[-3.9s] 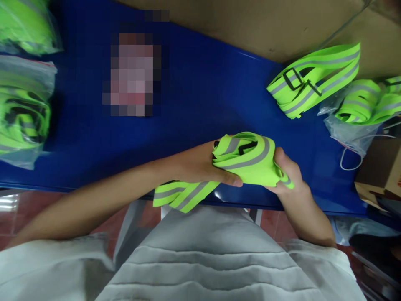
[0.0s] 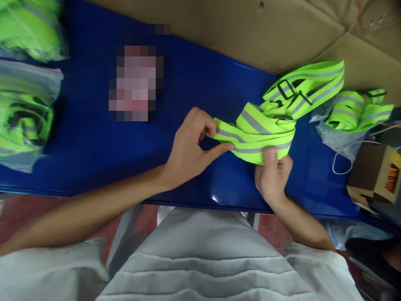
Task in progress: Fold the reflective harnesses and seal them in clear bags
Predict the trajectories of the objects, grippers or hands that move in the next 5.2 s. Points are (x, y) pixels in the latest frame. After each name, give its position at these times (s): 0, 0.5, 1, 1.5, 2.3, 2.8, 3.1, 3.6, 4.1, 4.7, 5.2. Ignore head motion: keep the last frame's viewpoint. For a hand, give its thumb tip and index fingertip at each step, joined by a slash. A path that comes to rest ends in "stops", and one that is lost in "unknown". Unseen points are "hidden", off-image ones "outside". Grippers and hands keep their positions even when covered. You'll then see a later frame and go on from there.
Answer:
rolled neon reflective harness: (263, 134) (253, 136) (246, 141) (241, 149) (239, 149) (239, 141) (238, 139) (239, 142) (239, 142) (240, 167) (243, 188)
clear zip bag: (340, 139) (340, 139) (340, 139) (340, 139) (340, 139) (334, 138) (379, 124) (281, 131) (271, 129) (257, 119) (263, 126)
left hand: (236, 146)/(216, 132) (243, 165)/(238, 127) (239, 165)/(244, 119) (241, 171)/(241, 144) (241, 173)/(244, 142) (241, 155)/(240, 138) (240, 150)/(241, 135) (233, 154)/(242, 140) (235, 154)/(242, 136) (235, 183)/(249, 155) (238, 205)/(252, 179)
right hand: (266, 153)/(255, 141) (241, 159)/(256, 141) (235, 165)/(250, 143) (234, 173)/(250, 128) (266, 172)/(254, 139) (338, 147)/(339, 136) outside/(392, 127) (298, 123)/(288, 126) (295, 135)/(311, 125) (257, 154)/(260, 150) (259, 153)/(263, 155)

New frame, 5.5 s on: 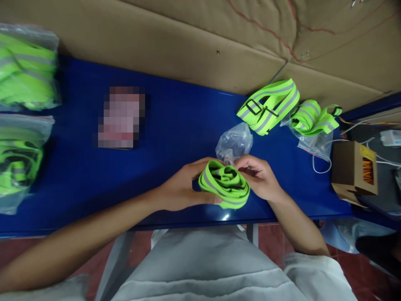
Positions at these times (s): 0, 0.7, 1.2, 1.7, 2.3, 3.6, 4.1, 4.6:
rolled neon reflective harness: (224, 184) (214, 163) (210, 159) (210, 165) (208, 158) (212, 174) (206, 163) (207, 162)
clear zip bag: (234, 145) (232, 128) (222, 128) (226, 131) (228, 133) (229, 135) (224, 136) (227, 139)
left hand: (223, 206)/(229, 177) (212, 171)/(212, 153) (217, 174)/(207, 140) (216, 176)/(207, 154) (211, 157)/(201, 142) (216, 171)/(214, 153) (211, 160)/(207, 147) (214, 161)/(207, 147)
right hand: (232, 174)/(233, 173) (238, 167)/(237, 163) (231, 168)/(228, 154) (231, 179)/(217, 172) (235, 164)/(231, 157) (243, 160)/(230, 148) (241, 163)/(228, 154) (236, 163)/(231, 160)

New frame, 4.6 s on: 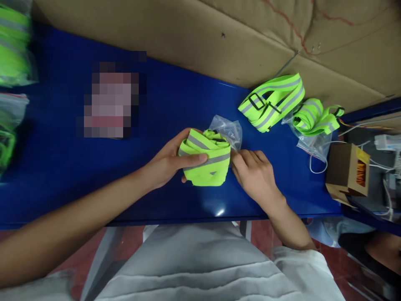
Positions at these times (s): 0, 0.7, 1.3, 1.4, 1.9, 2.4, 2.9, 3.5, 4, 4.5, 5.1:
rolled neon reflective harness: (206, 157) (200, 149) (212, 167) (210, 167) (208, 180) (208, 164) (205, 149) (208, 168) (209, 177) (208, 179) (213, 169)
clear zip bag: (226, 134) (219, 127) (225, 132) (226, 131) (235, 126) (237, 118) (231, 108) (232, 135) (221, 149) (225, 146) (232, 133)
left hand: (212, 157)/(206, 141) (205, 143)/(196, 135) (218, 173)/(211, 151) (218, 174)/(210, 151) (217, 190)/(212, 143) (215, 176)/(215, 140) (213, 161)/(203, 127) (219, 182)/(212, 129) (221, 188)/(217, 144) (220, 193)/(218, 146) (222, 184)/(216, 148)
right hand: (235, 160)/(230, 156) (235, 162)/(227, 162) (235, 155)/(241, 156) (236, 157)/(242, 154) (233, 165)/(229, 162) (238, 162)/(232, 163) (237, 162)/(234, 161) (218, 176)/(218, 168) (207, 194)/(202, 195) (211, 173)/(209, 173) (221, 178)/(210, 172)

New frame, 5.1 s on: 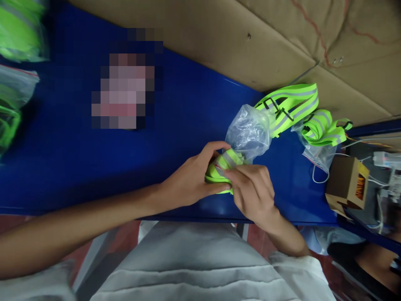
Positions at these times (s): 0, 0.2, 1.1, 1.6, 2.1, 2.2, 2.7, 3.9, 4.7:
rolled neon reflective harness: (224, 170) (223, 170) (220, 159) (220, 147) (226, 154) (226, 155) (222, 154) (232, 159) (239, 155)
clear zip bag: (247, 135) (245, 135) (249, 129) (240, 104) (232, 102) (228, 98) (214, 111) (221, 125) (228, 114)
left hand: (231, 186)/(229, 149) (232, 183)/(229, 148) (227, 173)/(219, 140) (224, 154)/(212, 119) (226, 157)/(210, 138) (230, 163)/(212, 134) (226, 154)/(217, 136) (225, 171)/(226, 162) (224, 172)/(225, 168)
right hand: (231, 180)/(223, 173) (231, 179)/(221, 170) (231, 182)/(223, 178) (233, 163)/(238, 144) (237, 162)/(240, 148) (237, 164)/(240, 148) (233, 161)/(239, 141) (227, 162)/(247, 149) (242, 154)/(256, 144)

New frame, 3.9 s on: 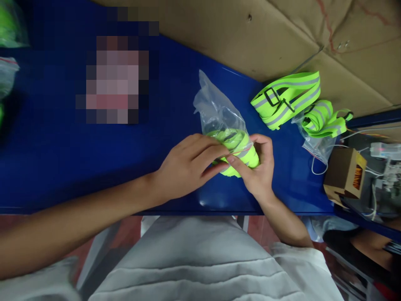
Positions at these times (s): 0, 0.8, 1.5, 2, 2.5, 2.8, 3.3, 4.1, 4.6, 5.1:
rolled neon reflective harness: (233, 152) (240, 148) (236, 140) (229, 143) (229, 162) (226, 158) (221, 163) (221, 173) (213, 168) (180, 154)
clear zip bag: (221, 117) (228, 105) (226, 96) (210, 102) (182, 139) (184, 141) (185, 149) (194, 162) (195, 159) (192, 156)
left hand: (226, 164)/(227, 155) (225, 165)/(226, 161) (211, 153)/(219, 152) (214, 162)/(220, 166) (222, 179)/(238, 156) (211, 167)/(231, 135) (210, 166)/(237, 146) (229, 182)/(239, 151) (233, 183)/(238, 143) (238, 188)/(244, 136)
right hand: (228, 155)/(248, 141) (243, 147)/(257, 136) (230, 158)/(250, 132) (232, 151)/(246, 130) (225, 172)/(240, 130) (225, 160)/(239, 144) (226, 160)/(239, 151) (227, 177)/(224, 166) (222, 173)/(223, 161) (221, 166)/(223, 161)

